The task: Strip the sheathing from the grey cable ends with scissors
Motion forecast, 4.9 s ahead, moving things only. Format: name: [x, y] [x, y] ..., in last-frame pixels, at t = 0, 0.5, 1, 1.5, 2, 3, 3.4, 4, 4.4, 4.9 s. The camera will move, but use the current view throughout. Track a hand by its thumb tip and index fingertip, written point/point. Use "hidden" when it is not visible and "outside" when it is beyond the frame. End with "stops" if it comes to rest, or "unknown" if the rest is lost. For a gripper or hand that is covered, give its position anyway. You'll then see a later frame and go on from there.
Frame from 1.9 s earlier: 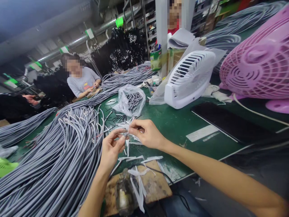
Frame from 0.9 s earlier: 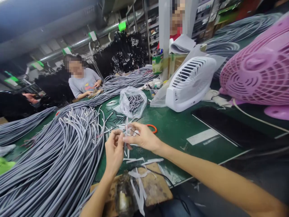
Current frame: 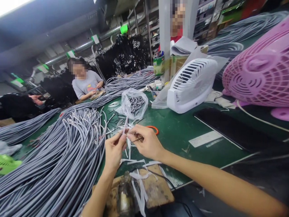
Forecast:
grey cable: [124, 133] [112, 135] [123, 132] [122, 135] [125, 135] [128, 137] [129, 136] [113, 129] [113, 134] [115, 136]
thin dark metal pick: [137, 140] [137, 141] [151, 120] hidden hidden hidden hidden hidden [127, 141] [132, 132]
left hand: [129, 135]/[129, 131] [108, 128]/[109, 135] [121, 136]/[119, 129] [121, 140]/[121, 136] [122, 139]/[125, 141] [125, 140]/[129, 147] [128, 141]/[130, 133] [115, 132]/[116, 133] [111, 132]/[112, 134] [113, 130]/[114, 133]
right hand: [129, 135]/[129, 140] [129, 139]/[130, 144] [147, 112]/[147, 118] [134, 131]/[134, 134] [133, 132]/[135, 135] [132, 132]/[134, 139] [132, 132]/[133, 138] [149, 105]/[153, 114] [115, 137]/[115, 130] [124, 131]/[128, 136]

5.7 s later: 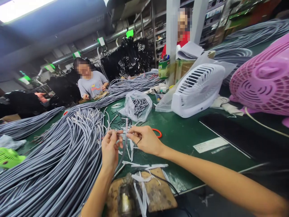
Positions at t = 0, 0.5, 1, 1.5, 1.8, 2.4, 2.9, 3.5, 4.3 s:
grey cable: [126, 134] [123, 135] [127, 136] [126, 141] [130, 142] [122, 135] [124, 136] [131, 142] [120, 133]
thin dark metal pick: [139, 140] [143, 137] [148, 133] [143, 143] hidden hidden hidden hidden hidden
left hand: [118, 131]/[117, 134] [125, 133]/[128, 131] [125, 139]/[130, 139] [124, 142]/[131, 140] [127, 145]/[133, 144] [122, 139]/[127, 135] [123, 139]/[127, 132] [131, 143]/[137, 144] [119, 134]/[123, 135]
right hand: [127, 134]/[129, 139] [123, 139]/[124, 146] [131, 127]/[135, 129] [129, 139]/[133, 144] [127, 133]/[134, 140] [127, 131]/[133, 138] [126, 136]/[133, 148] [136, 137]/[137, 142] [131, 143]/[137, 148]

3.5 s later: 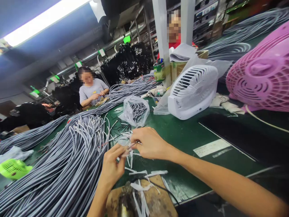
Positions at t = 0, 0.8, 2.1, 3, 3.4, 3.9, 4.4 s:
orange-handled scissors: [151, 140] [151, 140] [137, 135] [129, 148] [130, 142] [131, 139] [131, 137]
grey cable: [127, 149] [117, 141] [105, 145] [113, 148] [122, 144] [123, 141] [119, 145]
left hand: [126, 151]/[133, 151] [115, 142]/[120, 142] [109, 143]/[109, 142] [116, 151]/[120, 159] [123, 145]/[124, 142] [125, 144]/[120, 134] [119, 141]/[120, 141]
right hand: [132, 144]/[133, 149] [127, 150]/[133, 156] [140, 136]/[139, 136] [120, 155]/[134, 147] [119, 144]/[128, 141] [127, 141]/[128, 139] [122, 142]/[129, 139]

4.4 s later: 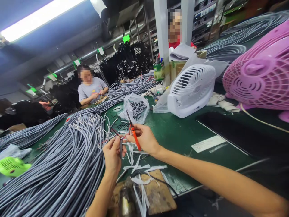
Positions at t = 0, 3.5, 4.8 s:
orange-handled scissors: [134, 133] [158, 135] [158, 135]
right hand: [124, 138]/[130, 135] [139, 155]/[138, 154] [125, 132]/[128, 138]

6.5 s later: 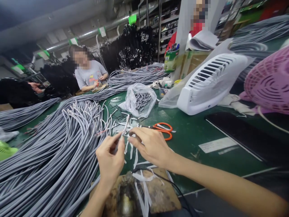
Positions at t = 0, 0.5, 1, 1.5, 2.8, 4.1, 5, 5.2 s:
grey cable: [123, 134] [126, 134] [125, 136] [127, 136] [125, 136] [129, 136] [125, 134] [126, 134]
right hand: [129, 136]/[131, 138] [132, 133]/[136, 143] [129, 138]/[131, 147] [130, 135]/[132, 146] [133, 133]/[135, 141] [131, 133]/[136, 146] stops

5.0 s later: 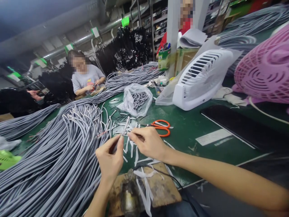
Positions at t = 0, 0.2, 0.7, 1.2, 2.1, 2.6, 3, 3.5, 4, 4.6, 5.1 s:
grey cable: [123, 134] [124, 134] [119, 135] [122, 135] [124, 133] [123, 135] [125, 135] [123, 134] [126, 135] [123, 133] [114, 130]
left hand: [122, 139]/[122, 136] [123, 139]/[124, 136] [120, 136]/[122, 136] [121, 138]/[123, 137] [122, 138]/[123, 136] [121, 139]/[122, 135] [123, 139]/[125, 136] [122, 136]/[122, 134] [125, 138]/[126, 137] [120, 136]/[122, 136] [118, 133]/[120, 137]
right hand: [128, 133]/[136, 145] [128, 133]/[136, 145] [126, 164]/[126, 167] [127, 134]/[134, 144] [129, 133]/[132, 141] [127, 134]/[134, 144] [127, 137]/[134, 149] [129, 131]/[132, 137] [127, 134]/[132, 144] [130, 131]/[134, 139] [123, 159]/[126, 164]

